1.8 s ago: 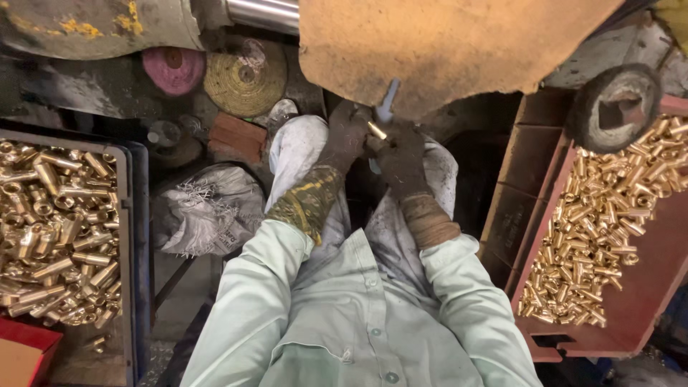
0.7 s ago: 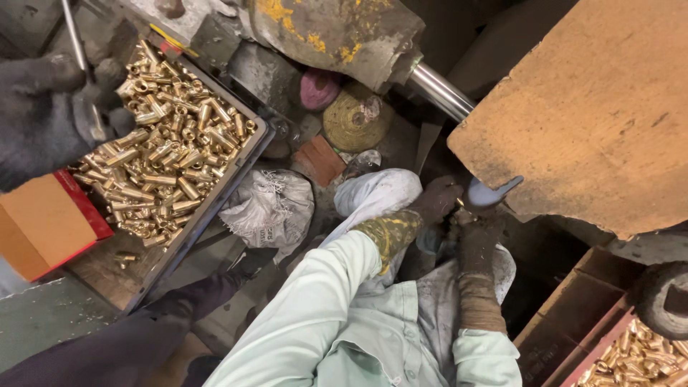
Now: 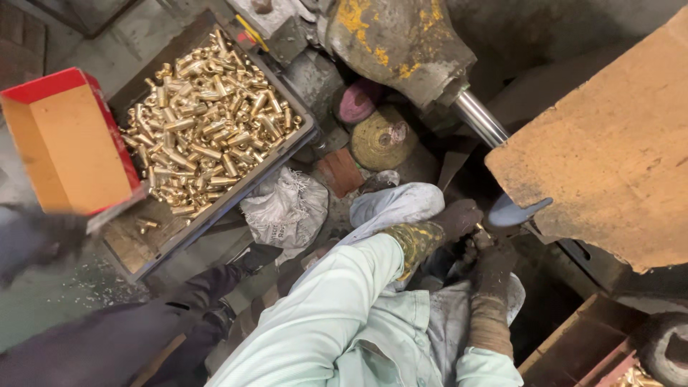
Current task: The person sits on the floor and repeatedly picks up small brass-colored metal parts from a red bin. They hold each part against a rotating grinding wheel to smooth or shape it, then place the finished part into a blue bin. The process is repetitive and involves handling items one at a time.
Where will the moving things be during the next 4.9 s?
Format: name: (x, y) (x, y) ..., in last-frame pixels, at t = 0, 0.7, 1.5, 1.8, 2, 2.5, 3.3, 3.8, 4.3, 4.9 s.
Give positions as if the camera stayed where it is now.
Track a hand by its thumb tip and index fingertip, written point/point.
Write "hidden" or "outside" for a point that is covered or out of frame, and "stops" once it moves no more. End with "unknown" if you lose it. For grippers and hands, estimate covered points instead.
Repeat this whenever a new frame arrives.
small brass fitting: (479, 228) (463, 276) (507, 258) (494, 248) (491, 243) (509, 259) (490, 231) hidden hidden hidden
brown polishing compound chunk: (677, 348) (677, 348) (677, 348) (677, 348) (677, 348) (677, 348) (677, 348) hidden hidden outside
left hand: (481, 216)/(476, 222) (451, 263)/(452, 261) (503, 241)/(501, 236) (490, 228)/(489, 231) (484, 227)/(484, 229) (498, 254)/(500, 244) (494, 231)/(489, 230) (329, 170)/(323, 168) (169, 150)/(161, 145) (363, 161)/(363, 154)
right hand: (476, 231)/(477, 234) (457, 282)/(477, 264) (503, 260)/(534, 251) (490, 249)/(501, 253) (495, 248)/(497, 244) (497, 264)/(492, 255) (480, 240)/(477, 240) (474, 276)/(473, 263) (462, 267)/(463, 261) outside

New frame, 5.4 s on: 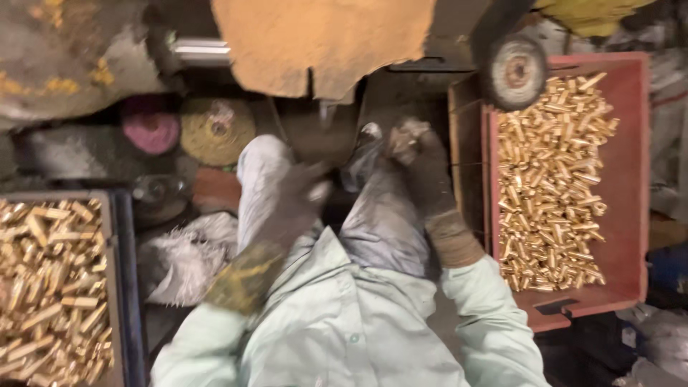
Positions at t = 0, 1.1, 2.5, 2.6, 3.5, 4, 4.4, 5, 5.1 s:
small brass fitting: hidden hidden hidden hidden (356, 191) (342, 145) (340, 137) (341, 157) (339, 154)
brown polishing compound chunk: (409, 133) (356, 124) hidden hidden (524, 76) stops
left hand: (327, 186)/(325, 165) (337, 158)/(337, 148) (314, 188)/(321, 180) (318, 191)/(326, 183) (327, 196)/(321, 183) (323, 131)/(318, 124) (317, 125)/(317, 108) (350, 167)/(337, 117) (350, 169)/(333, 112)
right hand: (396, 143)/(402, 128) (353, 128)/(357, 123) (499, 222)/(507, 197) (514, 219)/(534, 194) (357, 195)/(355, 180) (343, 152)/(342, 126) (338, 136)/(343, 127) (352, 166)/(355, 168) (351, 161)/(352, 162)

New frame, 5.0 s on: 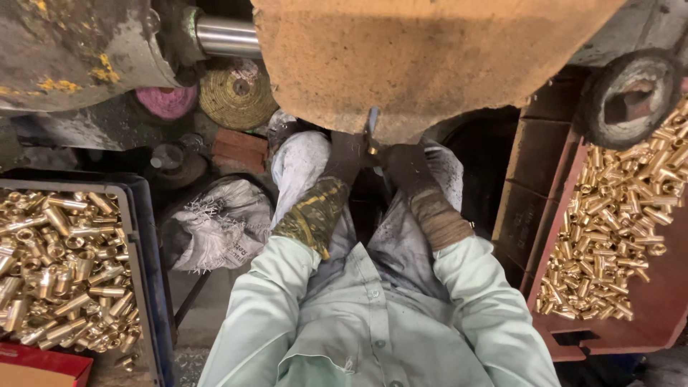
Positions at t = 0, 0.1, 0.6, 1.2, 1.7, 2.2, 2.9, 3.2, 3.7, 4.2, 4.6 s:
small brass fitting: (372, 149) (371, 148) (382, 135) (378, 147) (383, 142) (379, 145) (378, 146) (384, 149) (377, 146) (372, 145) (410, 206)
brown polishing compound chunk: (631, 104) (631, 104) (631, 104) (631, 104) (631, 104) (631, 104) (631, 104) (631, 104) (631, 104) (631, 104) (587, 120)
left hand: (381, 161)/(373, 106) (382, 165)/(368, 99) (359, 120)/(357, 111) (364, 128)/(365, 98) (363, 120)/(363, 103) (362, 121)/(368, 106) (367, 118)/(365, 94) (362, 128)/(362, 103) (361, 121)/(361, 110) (362, 136)/(358, 118) (402, 219)/(409, 203)
right hand: (384, 160)/(386, 161) (383, 157)/(385, 156) (383, 142)/(384, 130) (379, 157)/(379, 146) (377, 157)/(375, 139) (397, 149)/(399, 141) (393, 156)/(394, 147) (387, 158)/(385, 128) (385, 150)/(385, 147) (389, 154)/(387, 138) (417, 202)/(406, 212)

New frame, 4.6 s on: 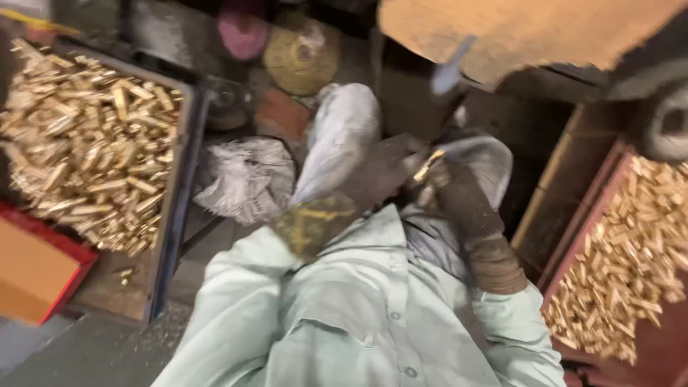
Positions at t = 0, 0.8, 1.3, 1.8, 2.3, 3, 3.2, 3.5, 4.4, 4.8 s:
small brass fitting: (428, 166) (406, 183) (394, 145) (402, 163) (424, 164) (396, 116) (398, 108) (398, 116) (401, 110) (389, 120)
brown polishing compound chunk: (600, 101) (518, 117) (417, 100) (488, 107) (637, 83) stops
left hand: (422, 168)/(429, 156) (393, 172)/(408, 144) (386, 137)/(398, 121) (391, 152)/(405, 121) (414, 161)/(425, 106) (391, 82)/(390, 69) (388, 78)/(382, 61) (392, 91)/(393, 82) (392, 82)/(393, 75) (385, 103)/(386, 88)
right hand: (433, 167)/(421, 179) (505, 119)/(547, 86) (394, 115)/(417, 96) (491, 102)/(505, 97) (551, 117)/(549, 107) (409, 123)/(407, 116) (409, 112)/(407, 113) (408, 135)/(411, 132) (418, 112)/(413, 110) (401, 142)/(406, 143)

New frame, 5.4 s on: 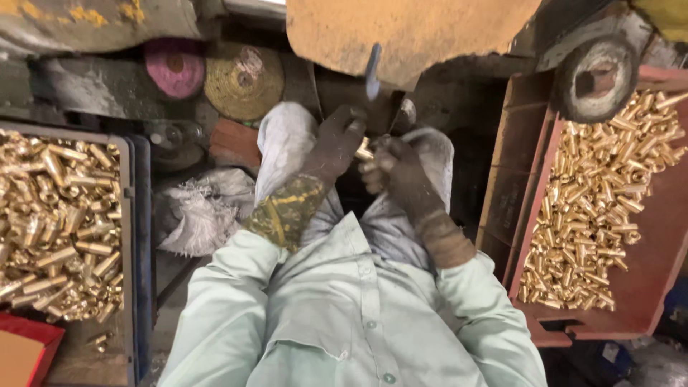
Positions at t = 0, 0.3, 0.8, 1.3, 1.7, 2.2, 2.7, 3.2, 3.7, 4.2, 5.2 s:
small brass fitting: (364, 149) (377, 137) (370, 124) (371, 124) (374, 125) (370, 122) (371, 121) (374, 119) (372, 176) (364, 176) (368, 123)
left hand: (358, 122)/(363, 118) (359, 115)/(372, 121) (374, 124)/(369, 121) (371, 116)/(378, 122) (365, 106)/(375, 111) (363, 103)/(376, 107) (360, 105)/(372, 113) (374, 120)/(373, 106) (358, 186)/(347, 166) (345, 162)/(354, 156) (357, 111)/(361, 114)
right hand: (379, 150)/(372, 143) (387, 149)/(388, 120) (382, 129)/(379, 124) (399, 151)/(397, 142) (380, 125)/(378, 124) (391, 144)/(384, 131) (377, 129)/(380, 111) (381, 118)/(380, 110) (365, 195)/(381, 146) (355, 198)/(361, 152) (354, 127)/(361, 124)

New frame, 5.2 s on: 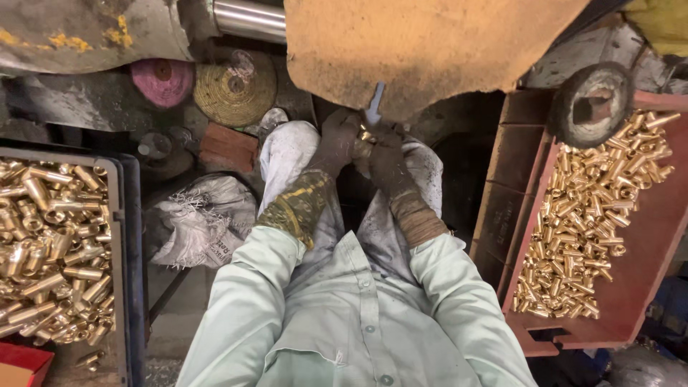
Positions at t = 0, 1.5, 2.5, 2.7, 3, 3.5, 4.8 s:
left hand: (355, 121)/(358, 124) (357, 126)/(358, 122) (359, 132)/(356, 126) (355, 120)/(355, 120) (354, 114)/(358, 119) (353, 115)/(355, 112) (368, 144)/(364, 111)
right hand: (353, 143)/(360, 139) (362, 143)/(364, 149) (371, 150)/(381, 115) (365, 141)/(374, 123) (364, 138)/(369, 132) (368, 133)/(369, 136) (371, 139)/(371, 129)

